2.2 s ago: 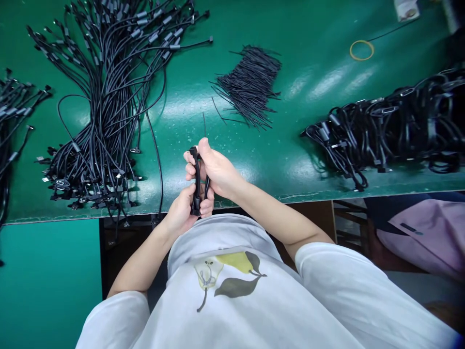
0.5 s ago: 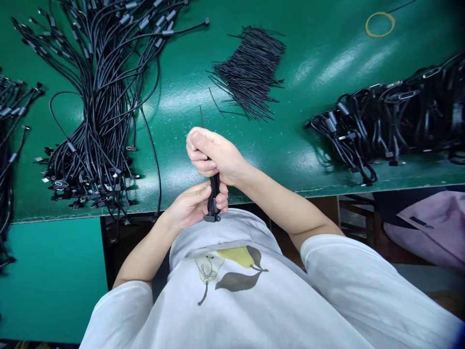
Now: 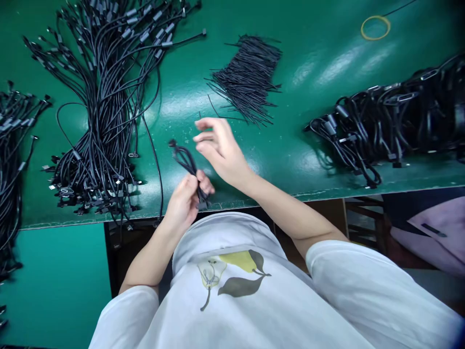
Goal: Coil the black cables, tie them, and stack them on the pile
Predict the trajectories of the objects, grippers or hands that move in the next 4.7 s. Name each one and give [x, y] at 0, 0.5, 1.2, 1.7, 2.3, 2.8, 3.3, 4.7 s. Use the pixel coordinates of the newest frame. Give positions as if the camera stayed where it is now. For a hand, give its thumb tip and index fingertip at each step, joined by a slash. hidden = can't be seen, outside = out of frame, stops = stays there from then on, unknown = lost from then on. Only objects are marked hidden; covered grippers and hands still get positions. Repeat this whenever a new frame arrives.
black cable: [190, 172] [179, 164] [212, 177] [172, 162] [177, 169] [192, 177] [196, 184] [181, 171]
black twist tie: [200, 116] [200, 116] [200, 116] [200, 116] [180, 174] hidden hidden hidden
left hand: [199, 175]/[202, 182] [180, 159]/[186, 164] [210, 189]/[208, 196] [181, 162]/[185, 171] [177, 172]/[186, 168] [190, 179]/[191, 185] [201, 182]/[199, 189] [181, 177]/[187, 166]
right hand: [194, 153]/[198, 146] [195, 184]/[191, 185] [213, 183]/[212, 182] [200, 140]/[207, 131] [190, 175]/[186, 174] [184, 191]/[189, 186] [196, 189]/[204, 185] [186, 181]/[194, 193]

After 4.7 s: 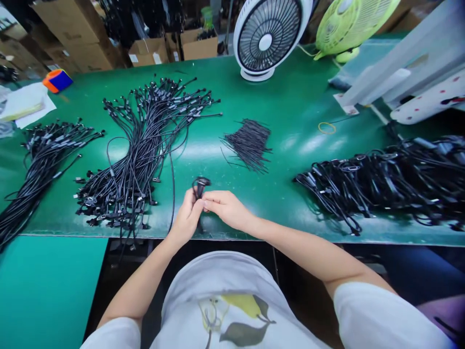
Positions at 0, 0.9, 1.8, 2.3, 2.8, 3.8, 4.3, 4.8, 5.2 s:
black cable: [200, 194] [200, 190] [316, 179] [391, 172] hidden hidden hidden hidden hidden
black cable: hidden hidden hidden hidden [74, 168] [58, 17] outside outside hidden
left hand: [201, 197]/[203, 192] [195, 196]/[195, 184] unknown
right hand: [203, 203]/[208, 214] [215, 197]/[210, 188] unknown

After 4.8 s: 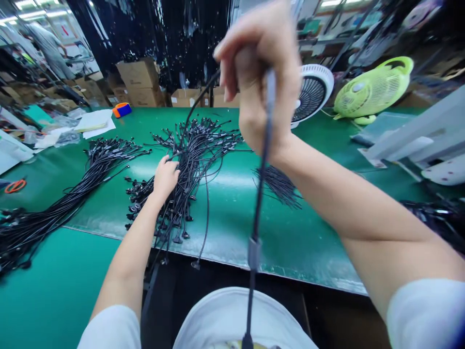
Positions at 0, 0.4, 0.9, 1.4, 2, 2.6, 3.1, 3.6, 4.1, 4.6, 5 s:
black cable: [236, 60] [342, 43] [289, 189] [269, 194] [271, 207] [250, 189] [238, 187] [257, 209] [259, 221] [267, 232] [271, 235]
left hand: [178, 171]/[179, 165] [191, 167]/[186, 153] [192, 199]/[190, 209] [211, 193]/[205, 202] [255, 216]/[257, 226] [225, 192]/[230, 192] [217, 189]/[221, 185] [250, 208]/[250, 215] [255, 225]/[250, 239] [265, 239]/[268, 254] [272, 236]/[269, 250]
right hand: [218, 81]/[214, 92] [388, 4]/[376, 17] [391, 207]/[368, 196] [326, 234]/[316, 229] [288, 204]/[287, 205] [305, 212]/[293, 209] [294, 223]/[284, 220] [270, 197]/[261, 206] [275, 206]/[260, 211] [277, 199]/[260, 214] [269, 201]/[265, 211]

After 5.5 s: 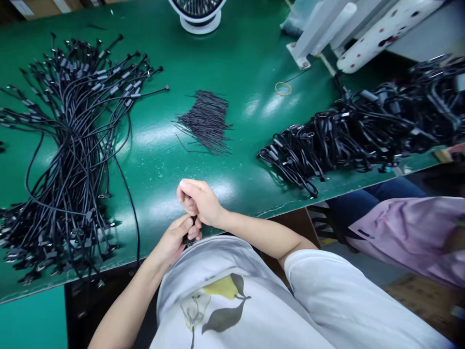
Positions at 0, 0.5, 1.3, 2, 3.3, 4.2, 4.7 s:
black cable: [191, 221] [170, 200] [181, 194] [181, 208] [176, 209] [188, 197] hidden
left hand: [194, 219]/[199, 228] [174, 204]/[179, 210] [178, 203]/[182, 199] [181, 211]/[179, 216] [178, 210]/[175, 194] [196, 198]/[194, 201] [139, 219]/[134, 205]
right hand: [178, 182]/[181, 200] [227, 123]/[223, 127] [179, 208]/[178, 210] [177, 211]/[185, 213] [175, 202]/[181, 208] [192, 211]/[191, 197] unknown

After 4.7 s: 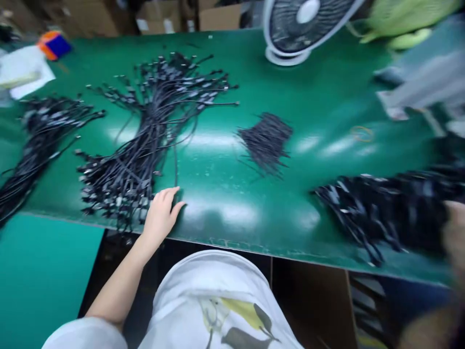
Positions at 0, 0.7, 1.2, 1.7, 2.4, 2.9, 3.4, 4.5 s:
black cable: hidden [129, 143] [62, 59] [171, 202] [177, 175] [196, 211] [204, 215] [230, 215]
left hand: [178, 202]/[177, 188] [120, 175]/[122, 158] [60, 239]/[76, 245] [135, 213]/[147, 200] [109, 191]/[119, 190] [189, 219]/[196, 222] [219, 231]/[205, 221] [227, 219]/[226, 230]

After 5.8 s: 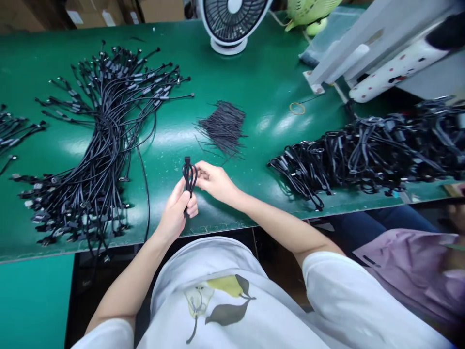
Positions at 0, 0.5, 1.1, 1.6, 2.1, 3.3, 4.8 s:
black cable: [189, 186] [176, 188] [180, 190] [183, 206] [177, 184] [173, 195] [175, 191]
black twist tie: [197, 175] [181, 195] hidden hidden [177, 185] hidden hidden
left hand: [191, 189]/[192, 179] [177, 192]/[182, 186] [179, 195]/[183, 194] [189, 207]/[185, 209] [178, 208]/[189, 208] [174, 196]/[184, 206] [168, 192]/[164, 178]
right hand: [191, 176]/[193, 173] [183, 201]/[179, 192] [180, 205]/[176, 202] [185, 207]/[190, 204] [178, 182]/[186, 191] [180, 200]/[183, 197] [180, 197]/[180, 189]

